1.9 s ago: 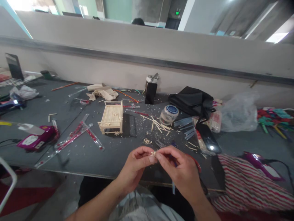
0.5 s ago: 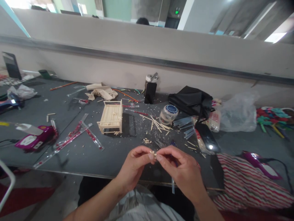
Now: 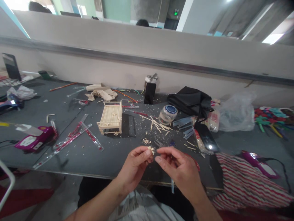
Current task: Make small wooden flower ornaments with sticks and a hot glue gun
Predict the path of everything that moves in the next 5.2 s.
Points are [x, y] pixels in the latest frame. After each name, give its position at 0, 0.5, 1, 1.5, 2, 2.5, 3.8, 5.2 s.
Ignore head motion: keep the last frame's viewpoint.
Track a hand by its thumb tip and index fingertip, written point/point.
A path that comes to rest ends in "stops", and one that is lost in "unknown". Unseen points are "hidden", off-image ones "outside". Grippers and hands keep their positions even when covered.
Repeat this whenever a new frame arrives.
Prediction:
small wooden flower ornament: [151, 150] [153, 151] [157, 155] [157, 158] [159, 161] [159, 161] [156, 177] [157, 156]
left hand: [151, 152]/[152, 152] [155, 156]/[156, 153] [157, 156]/[156, 148] [159, 159]/[155, 148] [160, 164]/[156, 149] [159, 163]/[156, 150] [157, 180]/[160, 161] [158, 157]/[156, 151]
right hand: [157, 157]/[157, 153] [158, 153]/[157, 156] [160, 154]/[160, 158] [160, 152]/[158, 155] [159, 158]/[160, 162] [160, 156]/[159, 160] [160, 157]/[160, 158] [202, 203]/[199, 190]

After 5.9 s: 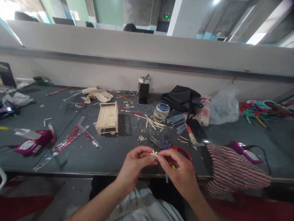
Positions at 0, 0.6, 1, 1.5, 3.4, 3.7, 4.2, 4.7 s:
small wooden flower ornament: [154, 154] [157, 161] [150, 152] [146, 146] [143, 143] stops
blue hot glue gun: [169, 149] [169, 149] [169, 149] [168, 151] [159, 158] [159, 157] stops
left hand: [157, 157]/[154, 152] [155, 159]/[156, 162] [147, 152]/[148, 154] [144, 148]/[143, 148] [141, 146]/[140, 148] stops
right hand: [159, 156]/[157, 158] [161, 160]/[161, 165] [172, 151]/[171, 149] [176, 158]/[172, 146] [174, 177]/[169, 168] [174, 172]/[168, 167] [174, 171]/[169, 165] [174, 169]/[169, 164]

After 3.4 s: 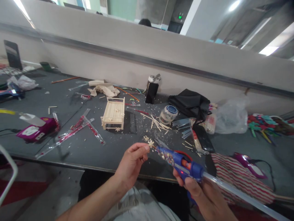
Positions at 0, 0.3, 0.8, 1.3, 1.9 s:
right hand: [184, 183]/[176, 172] [185, 179]/[175, 171] [185, 177]/[176, 170] [186, 175]/[177, 169] [184, 177]/[176, 172]

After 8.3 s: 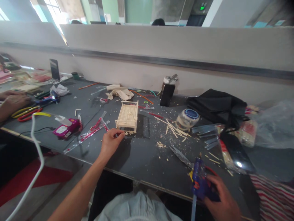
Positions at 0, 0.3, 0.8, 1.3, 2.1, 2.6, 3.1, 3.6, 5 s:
blue hot glue gun: [201, 181] [201, 181] [202, 182] [202, 181] [204, 181] [208, 181] [207, 172] [199, 172] [200, 173]
left hand: [124, 133]/[125, 134] [123, 132]/[124, 133] [122, 132]/[124, 133] [122, 132]/[124, 133] [119, 134]/[121, 134] [129, 165]/[127, 178] [149, 146]/[152, 150] [152, 144]/[156, 147] [148, 147]/[150, 148]
right hand: [200, 186]/[203, 176] [200, 186]/[204, 177] [199, 185]/[205, 177] [199, 184]/[205, 177] [200, 186]/[206, 177] [203, 184]/[209, 178] [206, 175]/[209, 167] [201, 177]/[200, 167] [241, 183]/[243, 179]

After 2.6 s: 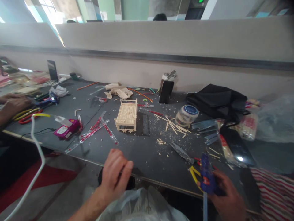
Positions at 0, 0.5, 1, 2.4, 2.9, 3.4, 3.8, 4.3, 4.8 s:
blue hot glue gun: [208, 175] [207, 166] [198, 166] stops
left hand: [129, 162]/[126, 174] [149, 144]/[152, 147] [152, 141]/[155, 144] [148, 144]/[150, 145] [157, 139]/[161, 141] [152, 138]/[157, 140] [155, 142]/[157, 144] [157, 135]/[156, 135] [157, 135]/[157, 137]
right hand: [203, 179]/[209, 172] [206, 170]/[209, 162] [201, 171]/[199, 162] [240, 176]/[242, 172] [235, 174]/[239, 172] stops

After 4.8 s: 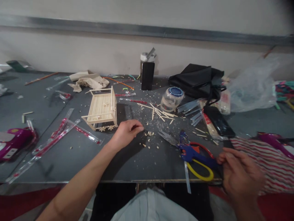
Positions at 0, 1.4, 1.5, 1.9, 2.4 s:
tiny cut wooden stick piece: [144, 145] [144, 146] [145, 147] [155, 155] [169, 195]
tiny cut wooden stick piece: [143, 128] hidden hidden [147, 148] [166, 193]
left hand: [142, 128]/[142, 130] [139, 131]/[144, 132] [139, 130]/[144, 131] [145, 150]/[150, 148] [166, 196]/[171, 192]

